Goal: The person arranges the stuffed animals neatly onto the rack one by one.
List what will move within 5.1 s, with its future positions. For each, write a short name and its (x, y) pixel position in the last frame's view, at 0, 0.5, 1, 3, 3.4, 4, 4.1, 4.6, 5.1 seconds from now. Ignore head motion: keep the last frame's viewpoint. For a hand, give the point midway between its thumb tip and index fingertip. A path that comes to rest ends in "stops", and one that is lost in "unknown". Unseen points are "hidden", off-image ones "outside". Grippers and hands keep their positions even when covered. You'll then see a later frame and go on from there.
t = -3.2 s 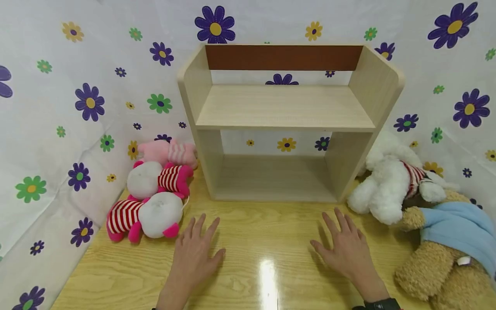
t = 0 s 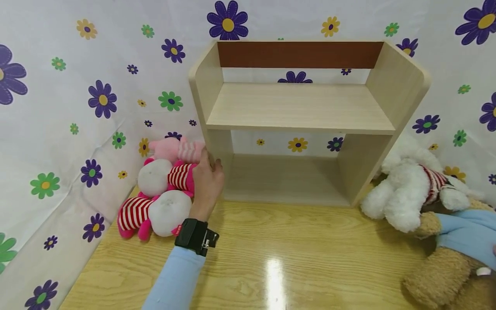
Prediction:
brown teddy bear in blue hoodie: hidden hidden (454, 203) hidden hidden (400, 231) (397, 230) (349, 206) (335, 195)
left hand: (211, 152) (211, 153) (211, 153) (212, 165) (213, 164) stops

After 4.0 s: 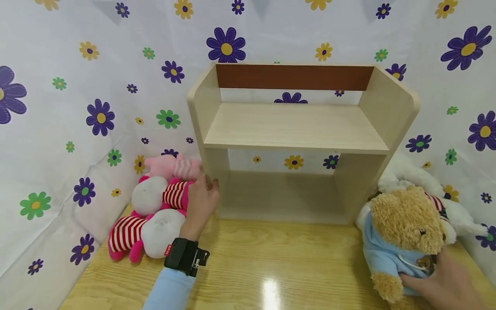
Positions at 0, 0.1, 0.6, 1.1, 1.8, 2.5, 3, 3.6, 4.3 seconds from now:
brown teddy bear in blue hoodie: (399, 250) (396, 249) (347, 224) (332, 213) (321, 201) (301, 189) (284, 180) (256, 177) (244, 176)
right hand: (393, 244) (388, 244) (341, 224) (326, 209) (312, 196) (297, 181) (280, 173) (256, 170) (241, 171)

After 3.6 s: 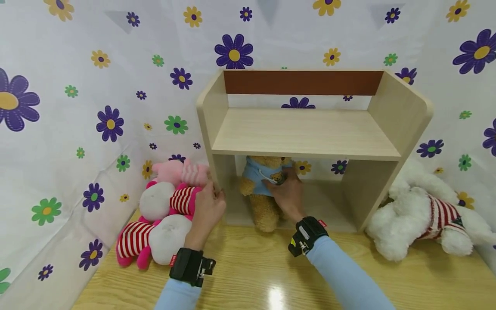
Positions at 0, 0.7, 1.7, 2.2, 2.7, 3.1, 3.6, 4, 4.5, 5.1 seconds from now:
brown teddy bear in blue hoodie: (263, 182) (251, 181) stops
right hand: (263, 174) (248, 176) (247, 203) (245, 200) (237, 194) (236, 192) (237, 192) (240, 193) (248, 197) (263, 208)

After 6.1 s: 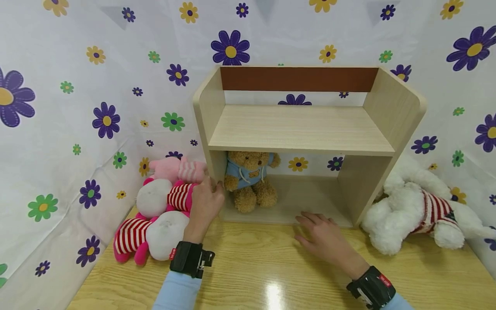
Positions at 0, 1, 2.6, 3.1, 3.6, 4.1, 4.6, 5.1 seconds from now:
white teddy bear in striped sweater: (423, 213) (423, 213) (427, 213) (440, 212) (450, 207) (416, 215) (413, 224) (409, 223)
right hand: (285, 222) (329, 223) (429, 217) (454, 219) (440, 209) (385, 217) (405, 215) (390, 219)

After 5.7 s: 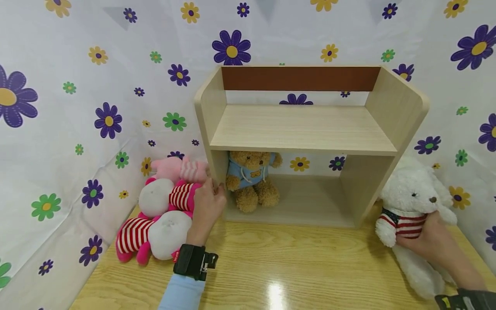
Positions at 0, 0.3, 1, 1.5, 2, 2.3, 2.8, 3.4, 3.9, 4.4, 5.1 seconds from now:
white teddy bear in striped sweater: (411, 223) (407, 221) (412, 224) (419, 229) (415, 231) (405, 233) (392, 236) (357, 230) (334, 214) (321, 196) (310, 182)
right hand: (389, 216) (390, 218) (396, 222) (402, 221) (397, 222) (389, 225) (372, 226) (341, 220) (323, 207) (312, 191) (303, 179)

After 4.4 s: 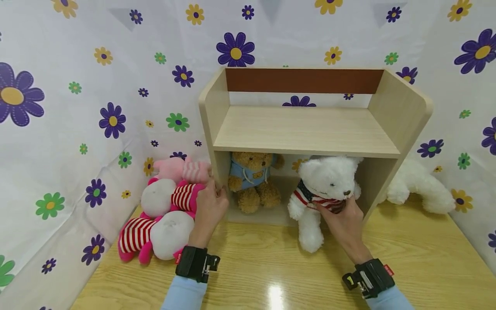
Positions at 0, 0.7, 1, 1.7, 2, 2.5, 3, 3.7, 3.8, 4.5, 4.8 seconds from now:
white teddy bear in striped sweater: (323, 198) (313, 184) (309, 178) (302, 175) (293, 177) (290, 179) (287, 177) (287, 178) (286, 178) (290, 179) (291, 179)
right hand: (314, 193) (305, 180) (300, 176) (291, 171) (282, 176) (282, 186) (279, 187) (278, 187) (278, 187) (283, 189) (291, 200)

